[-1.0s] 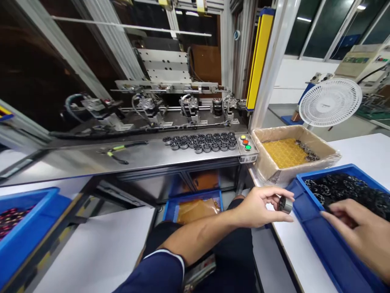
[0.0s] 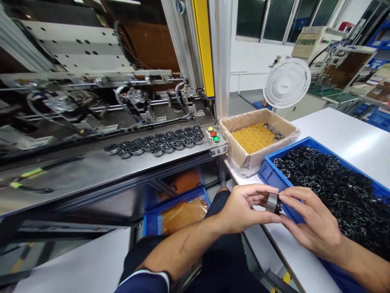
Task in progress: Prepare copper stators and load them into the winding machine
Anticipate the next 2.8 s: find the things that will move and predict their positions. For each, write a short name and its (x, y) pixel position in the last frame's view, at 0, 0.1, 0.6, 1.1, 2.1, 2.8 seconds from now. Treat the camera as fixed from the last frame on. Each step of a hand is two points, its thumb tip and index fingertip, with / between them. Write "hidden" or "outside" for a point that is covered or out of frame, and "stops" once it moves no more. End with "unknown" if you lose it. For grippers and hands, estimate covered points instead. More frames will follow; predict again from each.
steel stator core: (272, 203) (272, 203) (272, 205) (266, 198) (267, 192) (273, 200)
black plastic end cap: (278, 205) (278, 206) (279, 207) (271, 196) (262, 191) (268, 198)
black plastic end cap: hidden hidden hidden hidden (292, 190) (280, 201)
left hand: (283, 230)/(279, 194) (282, 232)/(279, 195) (283, 233)/(281, 194) (271, 207)/(277, 189) (278, 210)/(277, 183) (286, 225)/(281, 190)
right hand: (283, 210)/(278, 201) (284, 210)/(278, 201) (284, 211)/(278, 201) (297, 185)/(298, 173) (293, 197)/(293, 194) (287, 207)/(281, 198)

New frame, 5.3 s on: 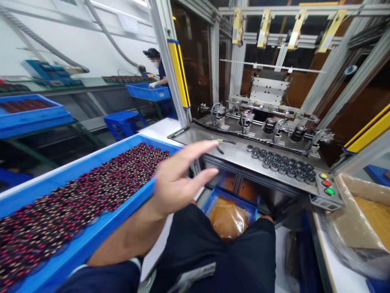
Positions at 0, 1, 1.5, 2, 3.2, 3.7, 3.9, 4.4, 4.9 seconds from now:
green and black wire cutters: (220, 142) (220, 142) (218, 145) (221, 137) (212, 109) (213, 108) (199, 92) (234, 112) (236, 113)
left hand: (228, 177)/(227, 157) (205, 160)/(205, 153) (214, 157)/(213, 169) (207, 151)/(209, 152) (214, 142)/(215, 146) (214, 144)/(215, 147) stops

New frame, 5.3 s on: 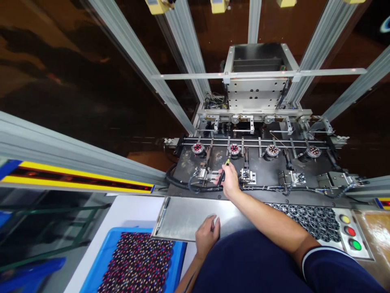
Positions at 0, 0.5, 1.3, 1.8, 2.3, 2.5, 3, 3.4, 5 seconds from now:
green and black wire cutters: (227, 164) (223, 212) (226, 165) (226, 164) (239, 215) (268, 175) (270, 168) (269, 170) (317, 173)
right hand: (223, 162)/(221, 163) (229, 234)/(216, 206) (221, 168)/(223, 165) (221, 164)/(222, 163) (244, 244)/(227, 219) (269, 180)/(263, 174) (271, 170)/(268, 169) (270, 174)/(265, 172) (324, 183)/(314, 173)

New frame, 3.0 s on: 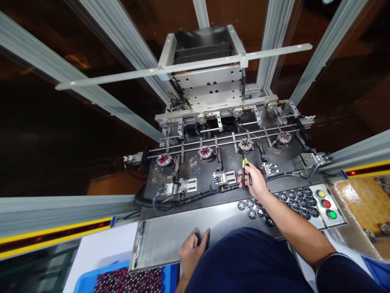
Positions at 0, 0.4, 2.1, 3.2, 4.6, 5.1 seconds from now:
green and black wire cutters: (245, 164) (242, 166) (288, 160) (213, 222) (214, 219) (214, 219)
left hand: (206, 232)/(198, 250) (205, 232)/(199, 242) (205, 232)/(202, 239) (211, 235)/(214, 232) (170, 161)/(169, 153) (168, 154)/(167, 148)
right hand: (244, 167)/(243, 165) (241, 172)/(238, 170) (294, 169)/(285, 161) (219, 249)/(219, 232) (207, 157)/(202, 151) (206, 157)/(202, 152)

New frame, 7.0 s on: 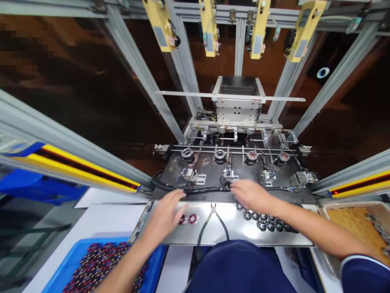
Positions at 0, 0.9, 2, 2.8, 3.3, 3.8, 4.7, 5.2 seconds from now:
copper wire-wound stator: (252, 155) (252, 156) (267, 171) (178, 224) stops
copper wire-wound stator: (284, 156) (283, 157) (284, 157) (238, 187) (189, 226) stops
unwound stator with black caps: hidden hidden hidden hidden hidden hidden (242, 221) (204, 220)
left hand: (188, 203)/(190, 195) (250, 160)/(252, 156) (263, 177)/(263, 169) (184, 226)/(172, 220) (182, 231)/(176, 219) (193, 228)/(174, 215) (212, 227)/(207, 212) (198, 225)/(204, 206)
right hand: (236, 195)/(232, 192) (282, 160)/(281, 155) (282, 159)/(280, 155) (242, 193)/(237, 192) (195, 235)/(191, 237) outside (240, 227)/(239, 226) (205, 228)/(199, 218)

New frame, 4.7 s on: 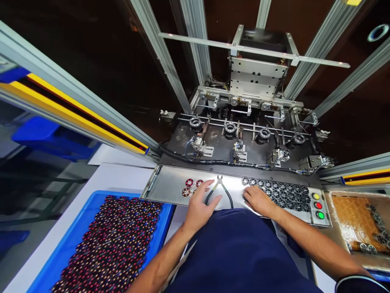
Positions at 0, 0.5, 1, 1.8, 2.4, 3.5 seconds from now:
unwound stator with black caps: (247, 195) (219, 186) (215, 186) (200, 122) (193, 121) (194, 121)
left hand: (220, 195)/(215, 182) (213, 189)/(217, 174) (211, 190)/(214, 176) (175, 183)/(169, 177) (181, 186)/(172, 181) (182, 187)/(174, 181)
right hand: (244, 200)/(244, 198) (219, 193)/(214, 182) (219, 193)/(213, 184) (199, 124)/(205, 133) (192, 125)/(191, 121) (199, 130)/(193, 125)

